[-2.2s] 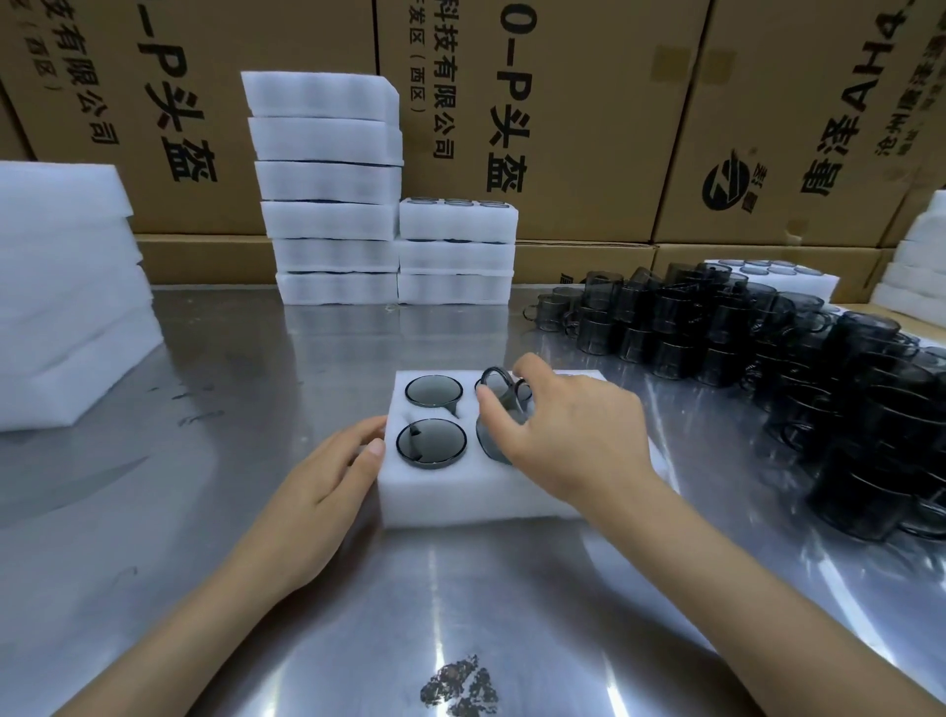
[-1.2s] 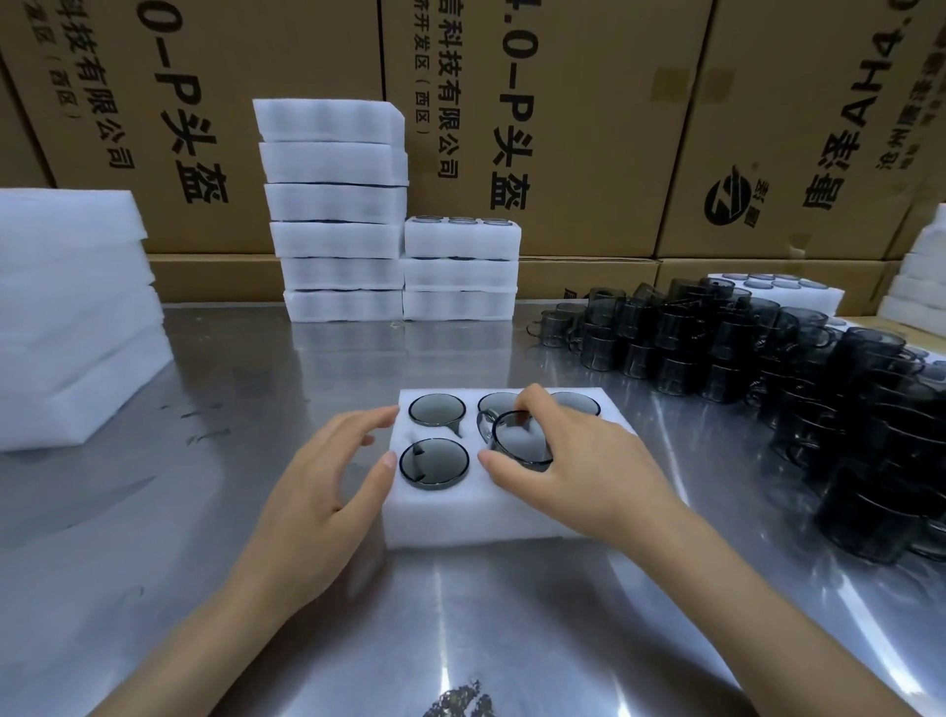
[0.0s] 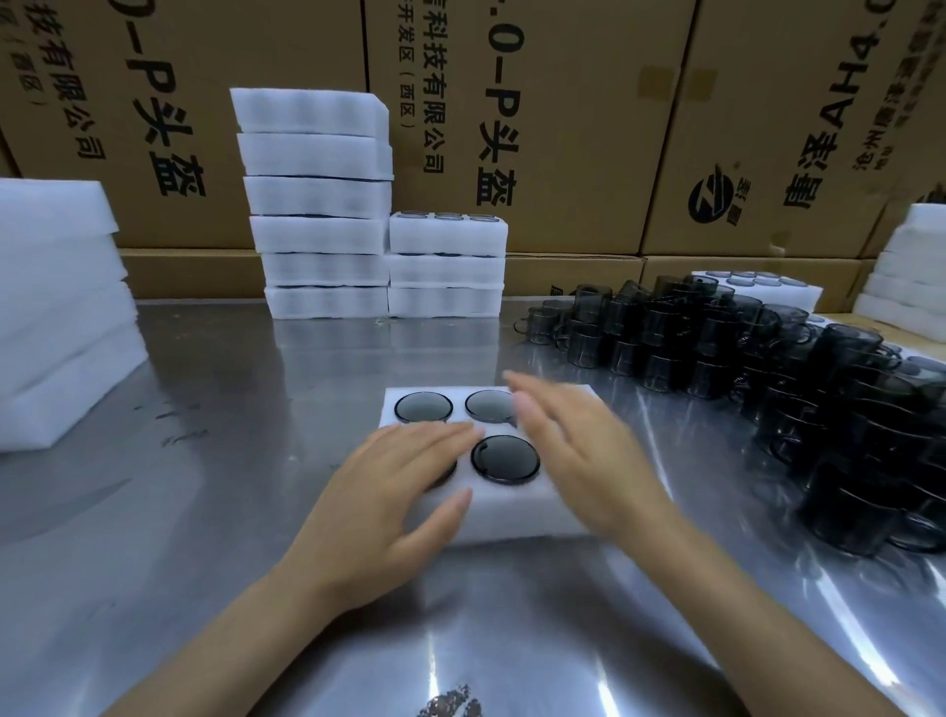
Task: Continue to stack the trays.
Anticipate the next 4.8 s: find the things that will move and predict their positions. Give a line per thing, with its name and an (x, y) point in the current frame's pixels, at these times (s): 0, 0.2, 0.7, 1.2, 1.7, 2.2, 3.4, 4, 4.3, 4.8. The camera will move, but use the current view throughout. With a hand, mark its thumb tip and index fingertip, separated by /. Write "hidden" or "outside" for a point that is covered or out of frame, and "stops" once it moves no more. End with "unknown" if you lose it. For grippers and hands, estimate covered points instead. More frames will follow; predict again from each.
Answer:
white foam tray: (500, 466) (500, 466) (500, 466) (500, 466) (500, 466) (500, 466) (500, 466) (500, 466) (500, 466) (490, 420)
smoked glass cup: (506, 460) (506, 460) (506, 460) (506, 460) (506, 460) (506, 460) (506, 460) (506, 460) (506, 460) (485, 416)
smoked glass cup: hidden (658, 323) (658, 323) (651, 325) (615, 364) (580, 421) (606, 452) (584, 457) (584, 453) (566, 415)
left hand: (465, 486)/(482, 431) (402, 429)/(424, 389) (422, 435)/(449, 405) (426, 446)/(447, 413) (423, 450)/(445, 418) (421, 453)/(444, 427) (596, 511)/(596, 437) (587, 547)/(570, 474) (489, 457)/(457, 370) (412, 401)/(423, 389)
right hand: (511, 393)/(497, 369) (625, 357)/(620, 335) (654, 335)/(667, 299) (650, 326)/(668, 329) (627, 378)/(631, 392) (584, 424)/(622, 440) (633, 424)/(588, 380) (597, 462)/(553, 415) (623, 422)/(613, 408) (586, 408)/(573, 376)

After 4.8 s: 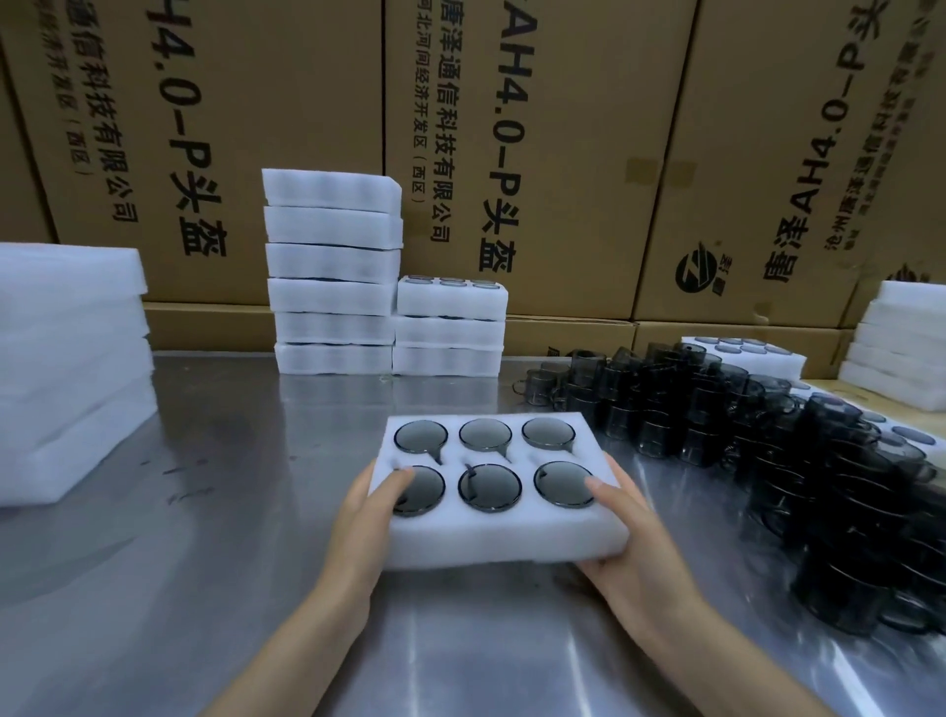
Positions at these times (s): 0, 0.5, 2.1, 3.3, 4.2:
white foam tray: (494, 491) (469, 445) hidden (458, 269) (458, 269)
smoked glass cup: (489, 486) (466, 441) hidden (459, 254) hidden
smoked glass cup: (565, 483) (539, 450) hidden (492, 256) hidden
left hand: (418, 469)/(429, 456) (379, 439)/(400, 419) unknown
right hand: (584, 480)/(572, 447) (558, 431)/(528, 431) unknown

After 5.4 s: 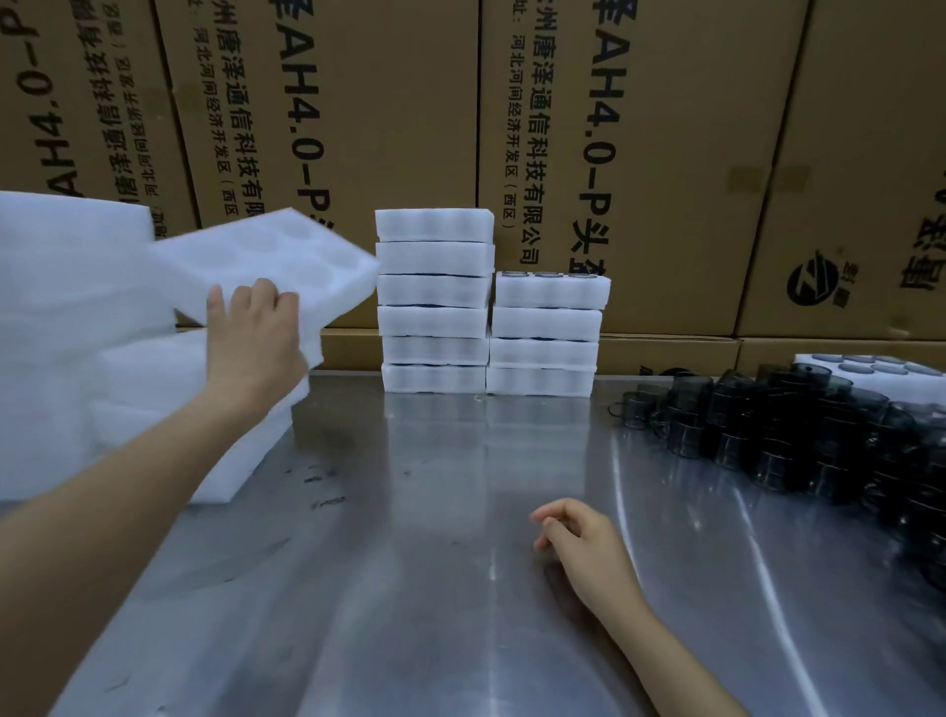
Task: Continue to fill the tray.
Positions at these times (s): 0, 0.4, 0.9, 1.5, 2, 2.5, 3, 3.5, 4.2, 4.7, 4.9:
white foam tray: (266, 269) (553, 484) (623, 548) (636, 566) stops
smoked glass cup: hidden hidden (782, 473) (778, 471) (772, 485) (745, 492) (732, 487) (729, 495) (555, 466) (544, 478) (543, 481)
left hand: (284, 338)/(281, 310) (490, 535)/(501, 495) (510, 471)/(507, 470) (497, 473)/(497, 470) (516, 488)/(513, 465) (530, 504)/(512, 460) (524, 504)/(496, 459) (516, 502)/(499, 466) (500, 487)/(505, 468) (512, 484)/(520, 468) (512, 482)/(523, 466)
right hand: (549, 521)/(532, 522) (682, 456)/(630, 473) (691, 460)/(649, 475) (759, 479)/(782, 457) (750, 467)/(784, 474) (730, 462)/(751, 484) (704, 492)/(728, 461) (714, 523)/(730, 497) (522, 464)/(561, 435) (512, 485)/(532, 447) (511, 486)/(536, 447)

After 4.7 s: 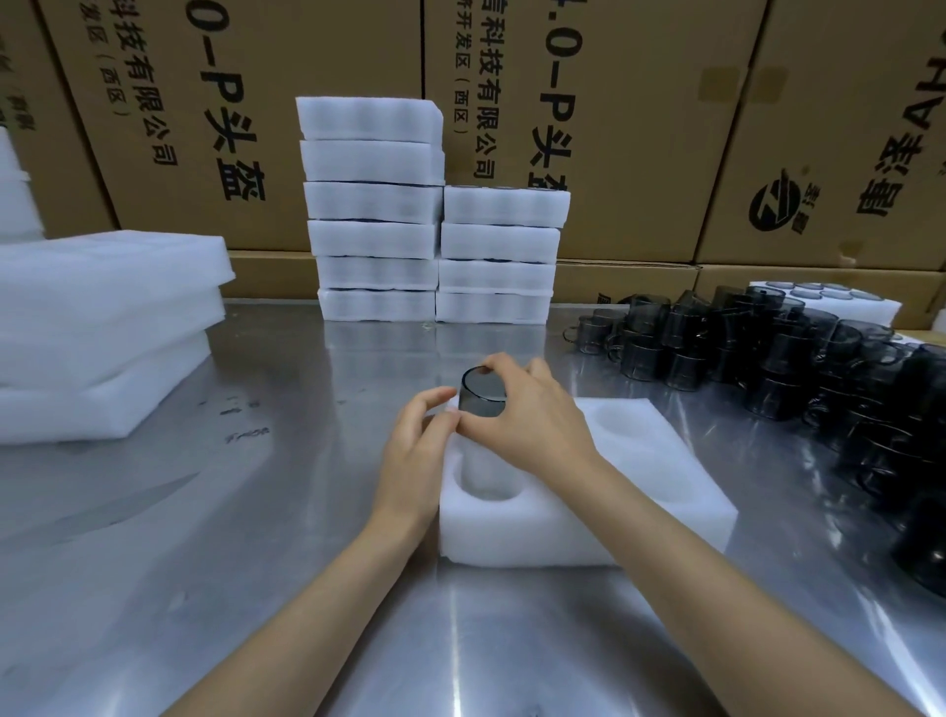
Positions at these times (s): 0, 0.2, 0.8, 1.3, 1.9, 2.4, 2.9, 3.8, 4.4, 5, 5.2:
white foam tray: (576, 482) (576, 482) (576, 482) (576, 482) (578, 461) (545, 510) (554, 495) stops
smoked glass cup: (485, 396) (485, 400) (488, 420) (488, 415) (488, 419) (469, 425) stops
smoked glass cup: hidden hidden hidden (697, 324) (681, 318) (677, 318) (641, 316) (584, 394) (591, 396) (541, 411) (543, 411)
left hand: (450, 405)/(460, 387) (450, 403)/(463, 384) (461, 420)/(489, 388) (465, 407)/(473, 376) (476, 448)/(461, 374) (445, 448)/(457, 382) (452, 436)/(462, 381) (444, 429)/(465, 387) (447, 442)/(477, 398) stops
right hand: (450, 406)/(475, 366) (450, 407)/(480, 366) (505, 429)/(479, 389) (509, 393)/(498, 367) (657, 341)/(695, 300) (663, 344)/(697, 311) (651, 304)/(661, 315) (546, 385)/(577, 370) (564, 401)/(595, 370) (503, 389)/(529, 373) (521, 376)/(515, 370)

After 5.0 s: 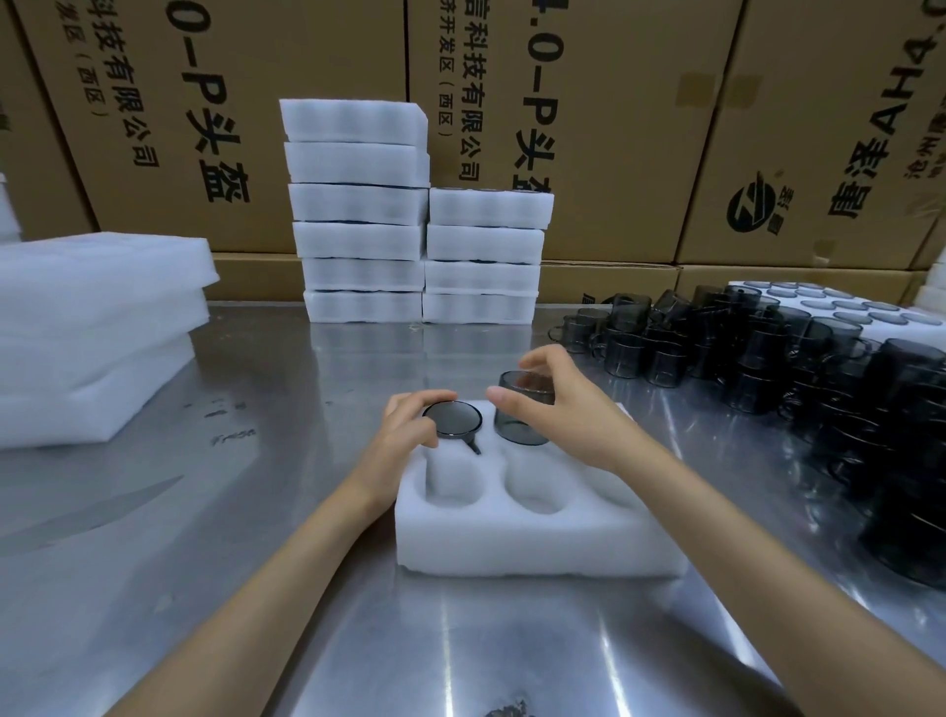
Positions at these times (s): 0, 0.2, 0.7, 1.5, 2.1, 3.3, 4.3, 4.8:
smoked glass cup: (667, 370) (667, 370) (667, 370) (667, 370) (667, 370) (679, 371) (638, 393) (604, 404)
left hand: (434, 438)/(465, 396) (433, 439)/(464, 396) (434, 442)/(464, 394) (489, 456)/(522, 405) (468, 426)/(499, 389) (461, 433)/(491, 421) (462, 438)/(494, 428) (456, 432)/(489, 423)
right hand: (488, 385)/(514, 370) (505, 373)/(500, 367) (494, 394)/(490, 377) (534, 390)/(505, 380) (563, 373)/(526, 362) (668, 380)/(679, 377) (608, 372)/(648, 382) (568, 389)/(617, 386)

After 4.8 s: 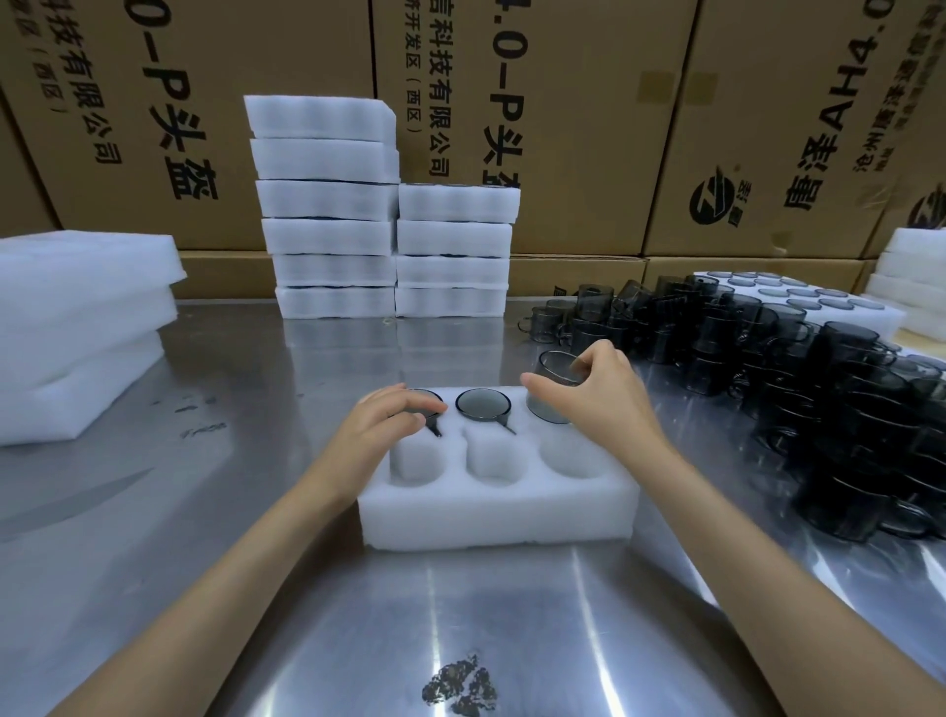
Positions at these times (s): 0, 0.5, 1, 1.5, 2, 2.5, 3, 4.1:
smoked glass cup: hidden hidden (588, 342) (588, 342) (588, 342) (588, 342) (588, 342) (604, 389)
left hand: (419, 417)/(450, 407) (435, 418)/(451, 409) (547, 424)/(552, 353) (546, 447)/(562, 396) (510, 395)/(518, 375) (365, 433)/(373, 433) (368, 429)/(380, 418) (372, 431)/(382, 425)
right hand: (526, 373)/(573, 370) (560, 338)/(567, 371) (599, 373)/(553, 351) (590, 394)/(542, 400) (623, 382)/(608, 371) (639, 400)/(651, 376) (592, 370)/(599, 334) (596, 393)/(602, 392)

